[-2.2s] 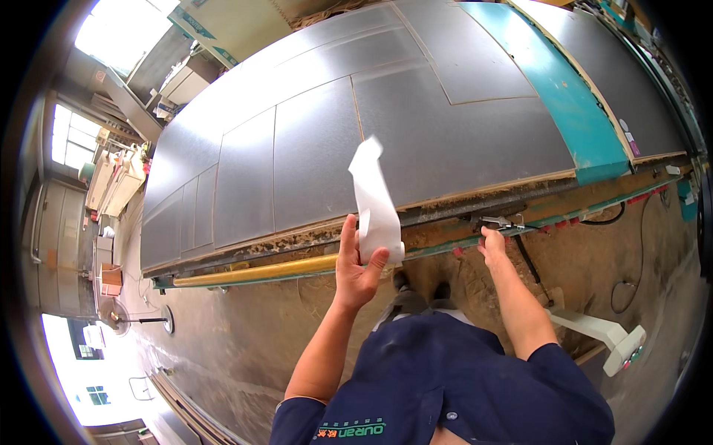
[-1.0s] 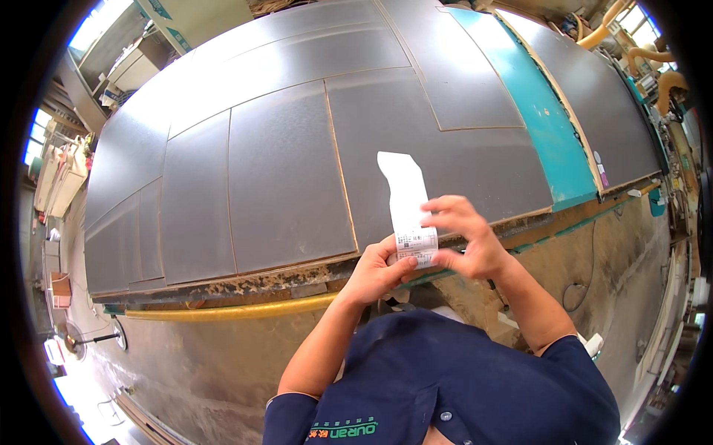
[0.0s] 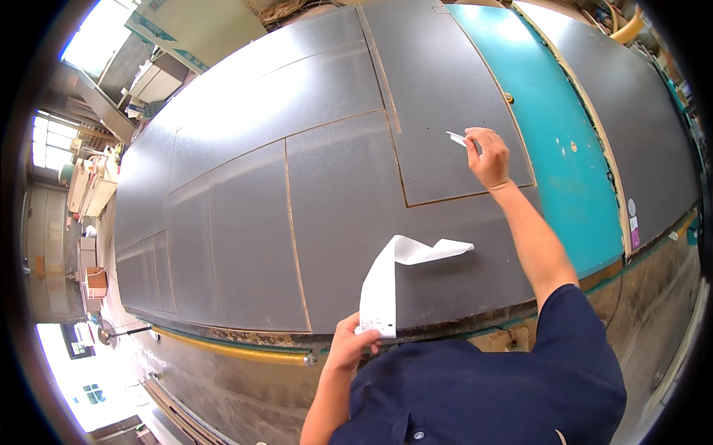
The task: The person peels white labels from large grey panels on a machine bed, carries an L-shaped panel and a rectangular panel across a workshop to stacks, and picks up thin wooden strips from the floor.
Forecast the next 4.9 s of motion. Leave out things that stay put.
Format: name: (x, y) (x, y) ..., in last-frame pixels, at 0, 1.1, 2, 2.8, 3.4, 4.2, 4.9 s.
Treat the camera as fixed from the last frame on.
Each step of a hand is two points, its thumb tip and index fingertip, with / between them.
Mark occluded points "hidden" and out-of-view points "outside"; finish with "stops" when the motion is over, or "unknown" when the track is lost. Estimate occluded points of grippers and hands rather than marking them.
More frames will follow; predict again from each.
long white label backing strip: (387, 267) (340, 318) (272, 361) (289, 383) (247, 380) (200, 398) (201, 360)
small white label: (457, 138) (450, 159) stops
small white label: hidden hidden (219, 256) (233, 256) (245, 256) stops
left hand: (377, 332)/(381, 318) (337, 327)/(343, 317) (256, 379)/(261, 376) (275, 400)/(280, 393) (249, 387)/(253, 382) (193, 399)/(197, 390) (181, 361)/(184, 356)
right hand: (467, 142)/(469, 139) (350, 326)/(339, 320) (225, 249)/(226, 247) (260, 269)/(252, 244) (251, 383)/(244, 375) (199, 405)/(188, 401) (172, 344)/(174, 343)

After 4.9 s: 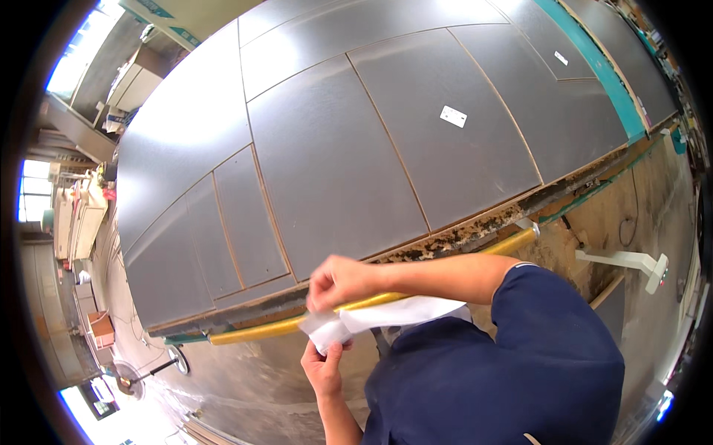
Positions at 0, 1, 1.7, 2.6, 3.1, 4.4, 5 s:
long white label backing strip: (379, 316) (366, 282) (294, 320) (261, 379) (239, 347) (180, 371) (201, 369)
small white label: (315, 322) (327, 169) (333, 169) stops
small white label: hidden hidden hidden (229, 389) (198, 233) (207, 249) (207, 249)
left hand: (336, 340)/(333, 332) (324, 329)/(323, 315) (278, 330)/(292, 327) (239, 378)/(251, 376) (226, 365)/(231, 357) (180, 373)/(184, 367) (193, 378)/(194, 374)
right hand: (321, 309)/(321, 306) (350, 182)/(340, 170) (305, 325)/(283, 318) (242, 379)/(245, 376) (213, 228)/(215, 225) (182, 375)/(177, 373) (149, 283)/(150, 281)

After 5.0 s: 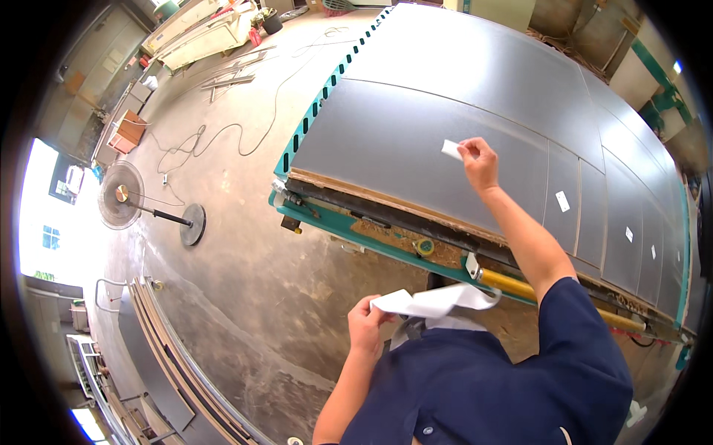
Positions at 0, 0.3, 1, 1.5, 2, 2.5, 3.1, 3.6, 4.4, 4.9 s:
long white label backing strip: (432, 300) (434, 307) (469, 256) (515, 260) (577, 268) (499, 287) (304, 346) (240, 287) (240, 144) (247, 84)
small white label: (452, 149) (432, 158) (447, 165) stops
left hand: (381, 302)/(384, 297) (377, 310)/(382, 307) (433, 278)/(438, 274) (500, 265)/(500, 249) (573, 290)/(571, 250) (498, 314)/(467, 281) (319, 380)/(308, 366) (258, 317)/(262, 311) (208, 176)/(214, 175) (226, 72)/(230, 71)
right hand: (458, 149)/(462, 149) (436, 179)/(438, 166) (469, 222)/(466, 212) (518, 293)/(529, 285) (580, 297)/(590, 285) (515, 304)/(516, 289) (321, 369)/(318, 361) (227, 281)/(229, 285) (275, 104)/(273, 105) (294, 69)/(295, 72)

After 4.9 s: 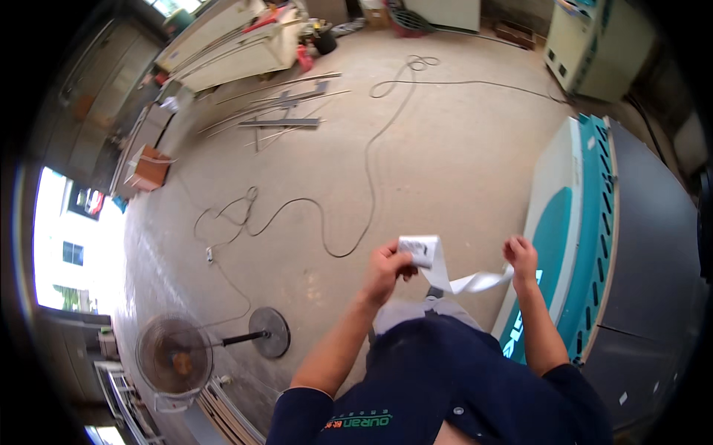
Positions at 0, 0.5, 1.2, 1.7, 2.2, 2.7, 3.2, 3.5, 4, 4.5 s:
long white label backing strip: (446, 278) (509, 91) (554, 47) (603, 58) (646, 97) (674, 133) (695, 171) (695, 182) (701, 204) hidden
small white label: hidden hidden hidden (617, 51) (660, 95) (692, 177) (699, 270) hidden hidden hidden
left hand: (410, 260)/(418, 256) (501, 92)/(506, 93) (553, 43)/(551, 48) (609, 62)/(607, 65) (646, 97)/(648, 100) (676, 143)/(676, 145) (695, 170)/(694, 173) (695, 182)/(695, 184) (702, 203)/(700, 205) unknown
right hand: (513, 242)/(510, 243) (515, 103)/(518, 85) (557, 48)/(560, 47) (611, 64)/(611, 66) (654, 106)/(653, 106) (688, 188)/(687, 190) (695, 279)/(694, 279) unknown

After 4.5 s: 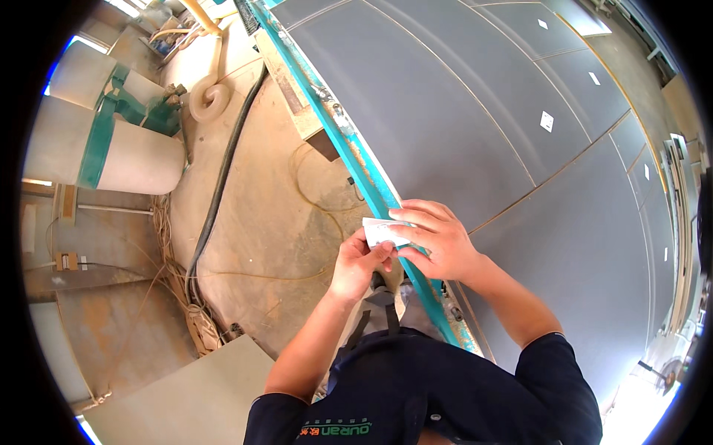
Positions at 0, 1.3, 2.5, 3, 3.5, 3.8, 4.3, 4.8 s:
long white label backing strip: (384, 233) (361, 284) (326, 319) (334, 288) (335, 291) (323, 309) (292, 294) (285, 308)
small white label: hidden (431, 180) (440, 183) (433, 182) (361, 241) (348, 265) (294, 248) (284, 250)
left hand: (389, 244)/(391, 235) (357, 294)/(360, 283) (325, 330)/(326, 313) (334, 311)/(327, 283) (329, 269)/(330, 264) (324, 264)/(331, 275) (278, 261)/(286, 268) (272, 273)/(282, 279)
right hand: (408, 247)/(401, 230) (441, 191)/(436, 179) (450, 190)/(447, 191) (438, 188)/(438, 189) (398, 247)/(392, 250) (385, 272)/(376, 272) (316, 278)/(308, 273) (308, 269)/(298, 279)

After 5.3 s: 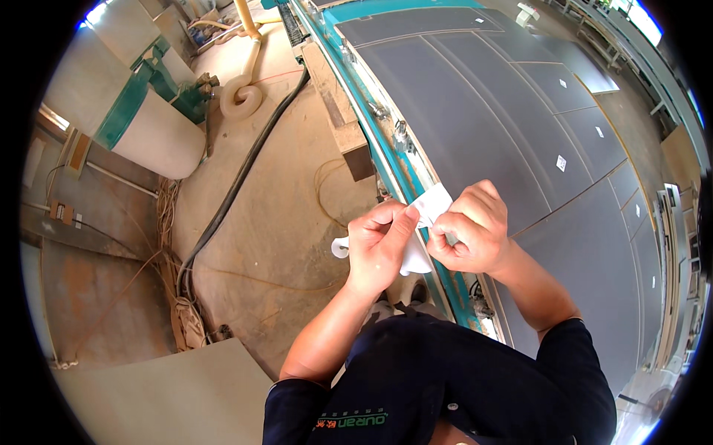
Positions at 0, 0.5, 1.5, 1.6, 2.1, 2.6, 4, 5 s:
long white label backing strip: (412, 257) (410, 245) (390, 256) (386, 263) (369, 304) (385, 303) (396, 332) (500, 398)
small white label: (431, 205) (428, 191) (471, 164) (501, 150) (478, 185) (477, 188) stops
left hand: (404, 207)/(409, 218) (408, 205)/(411, 219) (393, 206)/(415, 223) (387, 220)/(403, 233) (370, 269)/(376, 275) (391, 270)/(395, 273) (383, 338)/(386, 319) (502, 395)/(497, 391)
right hand: (445, 224)/(451, 231) (435, 212)/(441, 209) (484, 175)/(487, 175) (507, 157)/(505, 159) (481, 182)/(481, 181) (474, 209)/(483, 186) (414, 332)/(407, 331) (510, 401)/(510, 397)

